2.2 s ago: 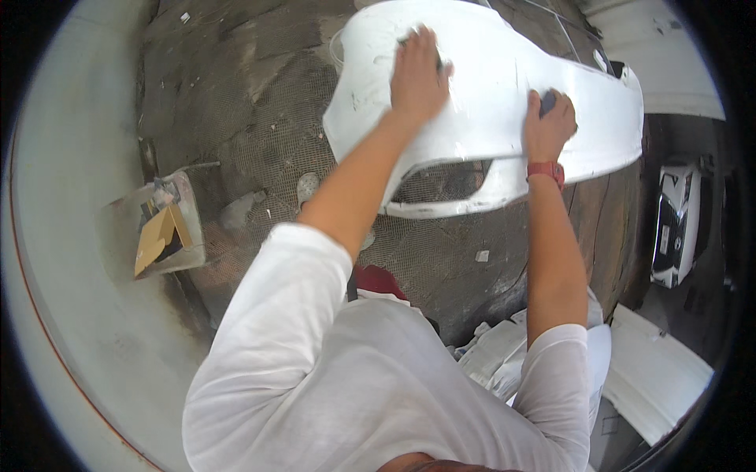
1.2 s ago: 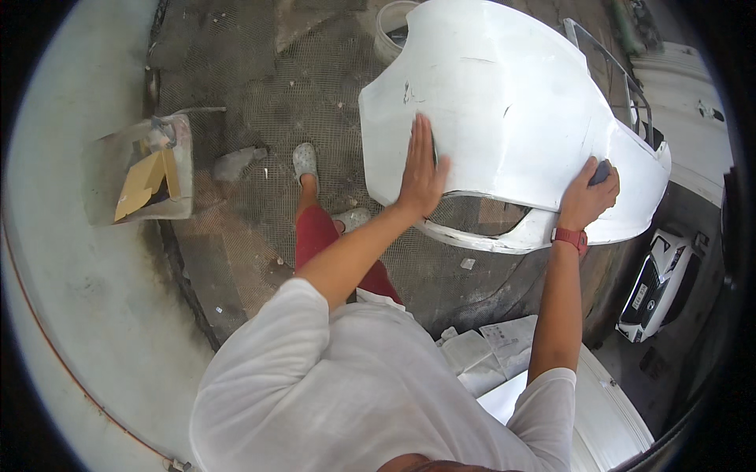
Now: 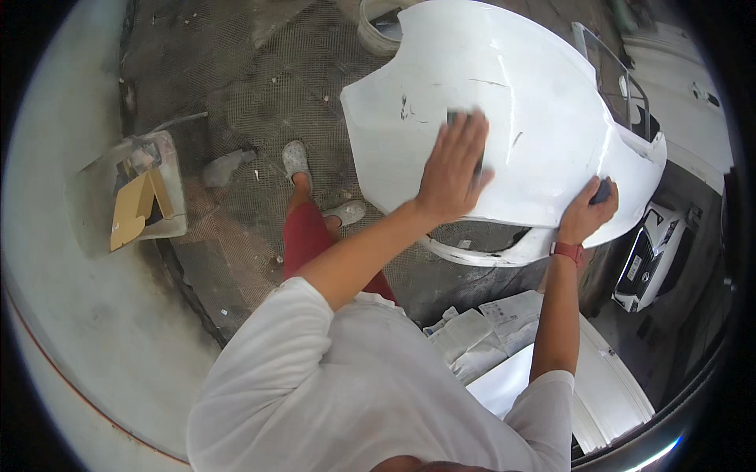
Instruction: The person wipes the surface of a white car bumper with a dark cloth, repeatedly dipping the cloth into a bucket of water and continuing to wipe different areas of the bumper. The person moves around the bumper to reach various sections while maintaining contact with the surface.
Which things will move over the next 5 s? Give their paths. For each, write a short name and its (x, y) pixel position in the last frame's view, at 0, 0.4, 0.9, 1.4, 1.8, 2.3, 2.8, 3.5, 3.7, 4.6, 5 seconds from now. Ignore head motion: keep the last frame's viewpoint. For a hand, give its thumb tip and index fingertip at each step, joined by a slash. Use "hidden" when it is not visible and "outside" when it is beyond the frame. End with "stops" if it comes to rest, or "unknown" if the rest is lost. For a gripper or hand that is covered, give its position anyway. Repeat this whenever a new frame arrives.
dark blue cloth: (601, 191) (598, 182) (595, 181) (593, 177) (608, 150) (599, 152) (605, 153) (607, 166) (609, 162) (614, 177) (615, 178)
black sanding pad: (464, 137) (471, 86) (494, 157) (538, 177) (561, 193) (521, 70) (444, 47) (414, 136) (417, 134) (433, 122) (430, 102)
left hand: (488, 150)/(472, 99) (495, 128)/(485, 78) (506, 182)/(521, 142) (527, 208)/(558, 186) (561, 212)/(584, 190) (533, 106)/(537, 62) (473, 72)/(447, 29) (425, 131)/(404, 106) (410, 98)/(393, 81) (451, 127)/(423, 94) (448, 117)/(426, 84)
right hand: (595, 179)/(611, 181) (593, 167)/(608, 170) (589, 166)/(605, 170) (591, 174)/(607, 165) (616, 145)/(601, 150) (595, 142)/(607, 142) (600, 144)/(612, 145) (604, 155)/(616, 156) (604, 151)/(617, 151) (609, 163)/(620, 165) (608, 167)/(619, 167)

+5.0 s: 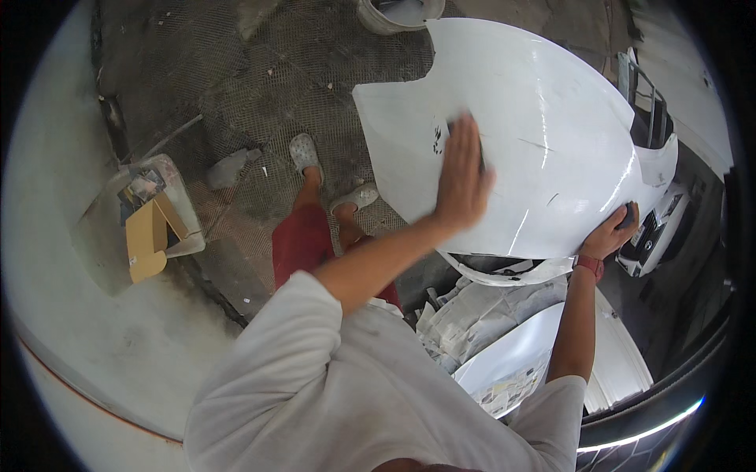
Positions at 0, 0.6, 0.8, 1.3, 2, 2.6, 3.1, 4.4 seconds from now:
dark blue cloth: (627, 217) (630, 217) (629, 214) (629, 207) (632, 192) (625, 212) (633, 211) (618, 207)
black sanding pad: (467, 144) (518, 137) (522, 120) hidden hidden (559, 167) (565, 233) (578, 217)
left hand: (485, 164)/(462, 121) (542, 186)/(541, 128) (546, 180)/(541, 125) (457, 152)/(434, 118) (514, 166)/(509, 124) (558, 200)/(579, 169) (553, 245)/(584, 230) (565, 232)/(593, 217)
right hand: (623, 208)/(633, 205) (625, 206)/(632, 205) (625, 200)/(634, 199) (623, 193)/(632, 194) (623, 182)/(634, 183) (625, 205)/(631, 196) (634, 201)/(638, 199) (616, 202)/(625, 202)

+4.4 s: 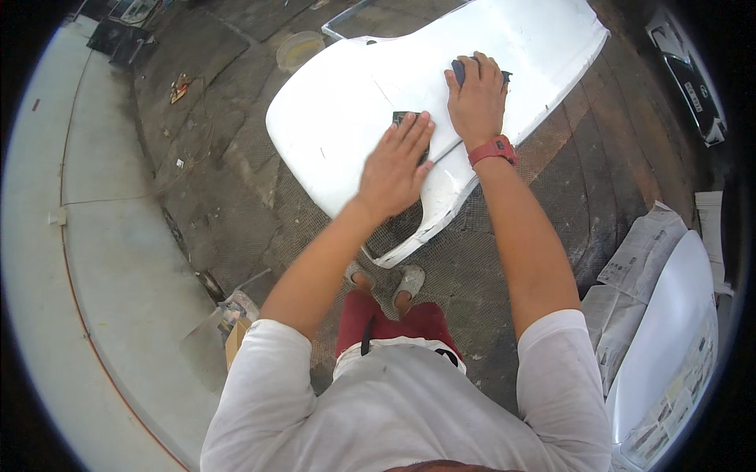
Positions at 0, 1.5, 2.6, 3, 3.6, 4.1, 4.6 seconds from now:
dark blue cloth: (462, 71) (467, 66) (493, 68) (499, 63) (488, 67) (470, 75) (382, 63)
black sanding pad: (410, 131) (308, 142) hidden hidden (320, 178) (332, 134) (303, 111)
left hand: (429, 152)/(427, 111) (327, 143)/(299, 125) (329, 200)/(322, 192) (331, 195)/(325, 189) (342, 177)/(311, 154) (359, 152)/(334, 116) (344, 114)/(311, 93)
right hand: (448, 74)/(462, 59) (454, 67)/(466, 53) (476, 67)/(491, 52) (482, 64)/(497, 52) (481, 70)/(484, 46) (449, 69)/(461, 81) (369, 76)/(383, 63)

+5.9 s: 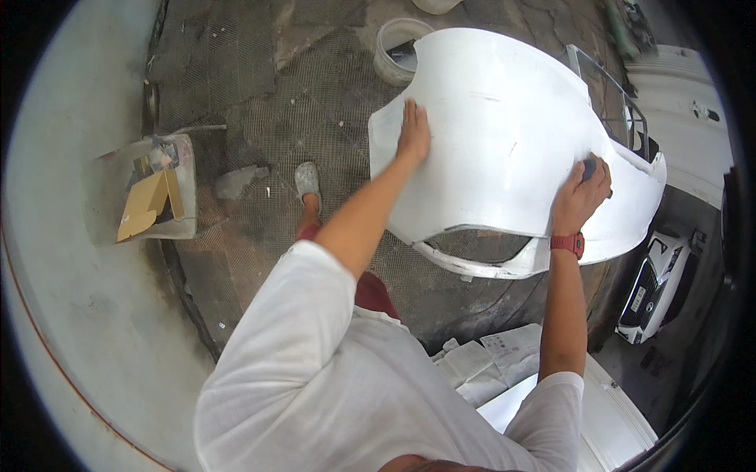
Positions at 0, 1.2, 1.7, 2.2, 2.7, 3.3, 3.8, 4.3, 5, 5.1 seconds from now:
dark blue cloth: (588, 169) (570, 173) (403, 13) (399, 57) (414, 39) (438, 12) (631, 99) (601, 158) (592, 155) (584, 136)
black sanding pad: hidden (208, 116) (146, 131) (147, 53) (185, 31) (197, 25) (178, 58) (362, 3) (411, 397) (419, 391)
left hand: (423, 114)/(409, 105) (199, 101)/(208, 100) (149, 135)/(151, 129) (156, 54)/(157, 57) (193, 36)/(188, 42) (205, 26)/(207, 27) (183, 60)/(188, 55) outside (591, 163)/(603, 125) (600, 140)/(608, 95)
right hand: (580, 164)/(595, 155) (559, 161)/(578, 159) (398, 16)/(406, 18) (411, 54)/(412, 65) (385, 63)/(392, 69) (446, 19)/(443, 23) (643, 103)/(634, 108) (555, 124)/(577, 133) (417, 397)/(424, 396) (425, 395)/(432, 392)

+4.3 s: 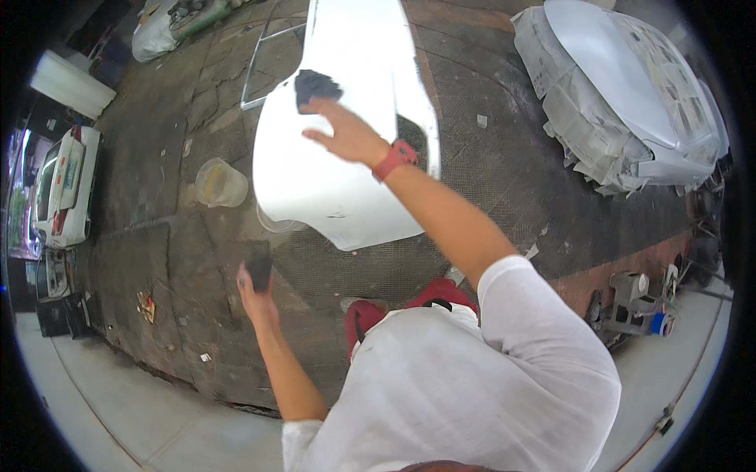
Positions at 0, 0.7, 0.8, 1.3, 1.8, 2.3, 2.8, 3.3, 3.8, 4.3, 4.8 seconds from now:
dark blue cloth: (315, 90) (318, 90) (308, 95) (323, 64) (322, 14) (322, 43) (321, 45) outside (326, 12) stops
black sanding pad: (257, 267) (580, 180) (575, 172) (492, 52) (362, 55) (349, 29) hidden hidden hidden hidden (406, 74)
left hand: (244, 273)/(245, 264) (325, 83)/(292, 81) (305, 77)/(267, 80) (321, 63)/(314, 65) (326, 18)/(310, 19) (323, 41)/(310, 44) (320, 43)/(310, 44) outside (327, 13)/(316, 12) stops
right hand: (305, 138)/(306, 112) (580, 174)/(579, 166) (578, 165)/(576, 158) (491, 47)/(485, 46) (366, 59)/(345, 49) (363, 34)/(341, 29) (398, 15)/(382, 8) (404, 42)/(389, 26) (391, 4)/outside outside (421, 79)/(396, 65)

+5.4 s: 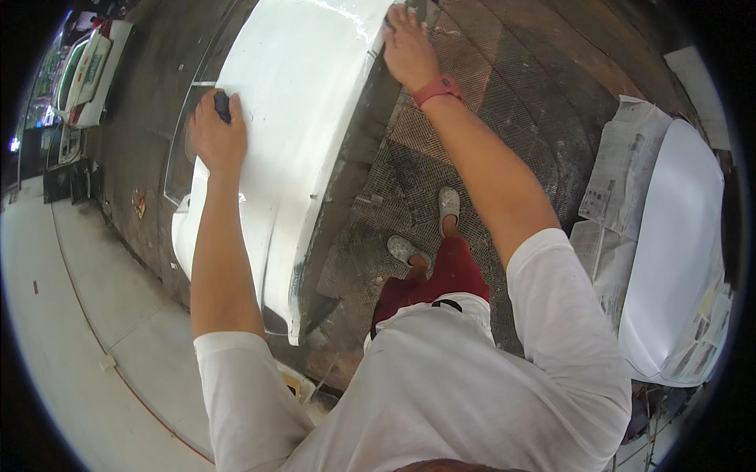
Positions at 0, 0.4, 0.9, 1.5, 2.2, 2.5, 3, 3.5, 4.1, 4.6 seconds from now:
dark blue cloth: (222, 106) (219, 114) (216, 119) (296, 54) outside stops
black sanding pad: (396, 24) (397, 8) outside hidden hidden (387, 11) outside outside outside outside
left hand: (234, 97)/(218, 93) (231, 103)/(215, 97) (224, 105)/(204, 108) (302, 46)/(299, 41) outside stops
right hand: (385, 41)/(393, 14) (380, 19)/(382, 0) (391, 7)/outside (375, 31)/(379, 5) outside (380, 26)/outside outside outside outside outside

